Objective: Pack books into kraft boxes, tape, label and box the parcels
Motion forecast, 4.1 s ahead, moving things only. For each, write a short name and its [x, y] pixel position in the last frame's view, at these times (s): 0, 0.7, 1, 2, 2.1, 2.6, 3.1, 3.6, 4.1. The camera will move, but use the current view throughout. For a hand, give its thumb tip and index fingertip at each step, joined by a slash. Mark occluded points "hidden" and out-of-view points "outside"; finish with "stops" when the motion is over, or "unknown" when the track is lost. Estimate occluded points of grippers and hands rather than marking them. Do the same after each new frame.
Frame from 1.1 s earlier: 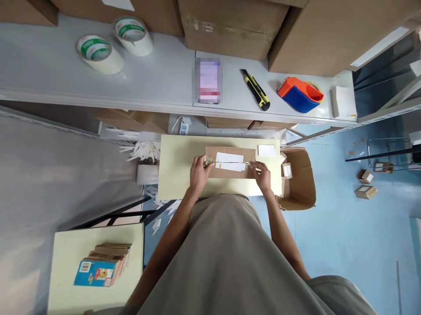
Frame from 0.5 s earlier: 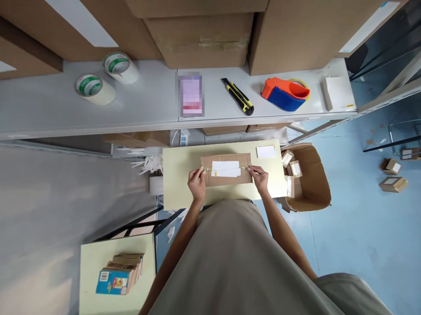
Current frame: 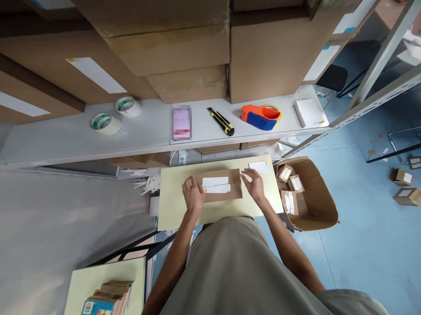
orange and blue tape dispenser: [261, 116] [250, 131] [226, 184] [190, 210] [190, 210] [193, 222] [198, 205] [179, 194] [178, 193]
left hand: [201, 181]/[198, 175] [237, 164]/[237, 165] [217, 196]/[218, 194] [170, 212]/[178, 204] [170, 213]/[179, 204] [180, 208]/[188, 211] [175, 192]/[181, 195] [195, 186]/[197, 189] [202, 187]/[201, 183]
right hand: [242, 172]/[240, 173] [248, 144]/[254, 139] [220, 193]/[226, 187] [193, 220]/[204, 208] [193, 221]/[205, 209] [186, 227]/[202, 224] [186, 211]/[209, 211] [170, 198]/[190, 197] [170, 195]/[189, 196]

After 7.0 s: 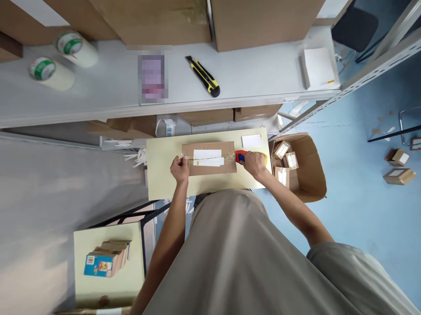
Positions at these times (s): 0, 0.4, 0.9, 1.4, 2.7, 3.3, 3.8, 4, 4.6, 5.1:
orange and blue tape dispenser: [249, 158] [252, 135] [249, 64] [247, 67] stops
white shipping label: [252, 141] [252, 141] [252, 141] [252, 141] [252, 141] [252, 141] [251, 140] [251, 139] [241, 140] [240, 140]
left hand: [186, 156]/[185, 155] [213, 141]/[205, 128] [247, 112]/[249, 84] unknown
right hand: [242, 161]/[248, 159] [246, 138]/[256, 137] [252, 76]/[250, 67] [228, 154]/[236, 150] [239, 166]/[235, 164] [259, 142]/[260, 142] [263, 140]/[261, 142] [264, 138]/[261, 142] [247, 133]/[243, 142] [240, 136]/[243, 142]

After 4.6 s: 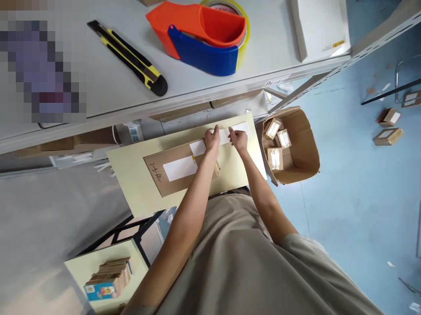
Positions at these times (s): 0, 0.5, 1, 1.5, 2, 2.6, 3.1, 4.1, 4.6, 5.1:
white shipping label: [224, 136] [223, 135] [221, 136] [219, 131] [196, 153] [207, 203] [192, 215] [179, 213] [136, 214] [116, 208]
label backing paper: hidden hidden hidden hidden hidden hidden hidden [181, 215] [107, 196] hidden
left hand: [219, 122]/[218, 129] [216, 128]/[215, 126] [215, 129]/[213, 129] [209, 128]/[211, 131] [186, 180]/[185, 170] [193, 228]/[194, 210] [190, 233]/[193, 227] [179, 210]/[181, 210] [120, 202]/[124, 200] unknown
right hand: [229, 126]/[227, 138] [223, 129]/[227, 137] [222, 127]/[227, 136] [223, 128]/[227, 135] [216, 129]/[220, 146] [193, 222]/[202, 212] [184, 233]/[196, 222] [180, 218]/[192, 212] [145, 208]/[168, 206] [128, 204]/[151, 205]

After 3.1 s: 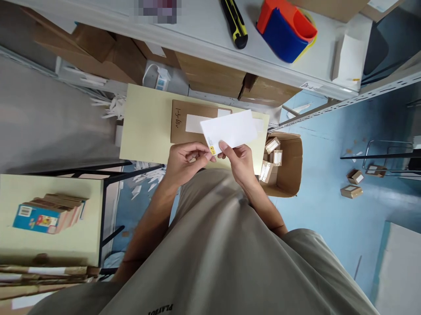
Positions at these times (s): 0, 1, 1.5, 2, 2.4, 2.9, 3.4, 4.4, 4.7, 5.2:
white shipping label: [229, 131] [207, 142] [188, 125] [167, 119] [184, 123] [207, 129] [203, 134] [200, 127] stops
label backing paper: hidden [200, 146] [114, 118] hidden hidden hidden hidden hidden hidden hidden
left hand: [212, 153]/[211, 155] [195, 147]/[197, 147] [122, 130]/[127, 132] unknown
right hand: [219, 140]/[217, 151] [210, 138]/[213, 146] [187, 115]/[196, 131] [168, 110]/[178, 127] [180, 124]/[186, 135] [201, 140]/[201, 141] [223, 135]/[224, 145] [214, 128]/[214, 134] [215, 128]/[214, 135] [214, 132]/[214, 136]

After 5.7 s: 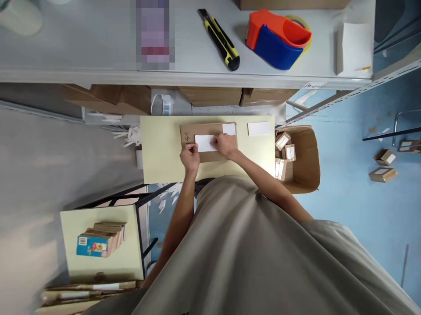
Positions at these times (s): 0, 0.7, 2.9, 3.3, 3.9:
kraft cardboard box: [209, 143] [209, 143] [316, 196] [355, 174] [326, 179]
white shipping label: [209, 143] [209, 142] [311, 179] hidden hidden
left hand: [195, 144]/[196, 146] [195, 144]/[197, 146] [298, 196]/[290, 192] [349, 177]/[346, 167] [252, 224]/[248, 216]
right hand: [213, 141]/[214, 144] [198, 136]/[199, 137] [337, 198]/[326, 193] unknown

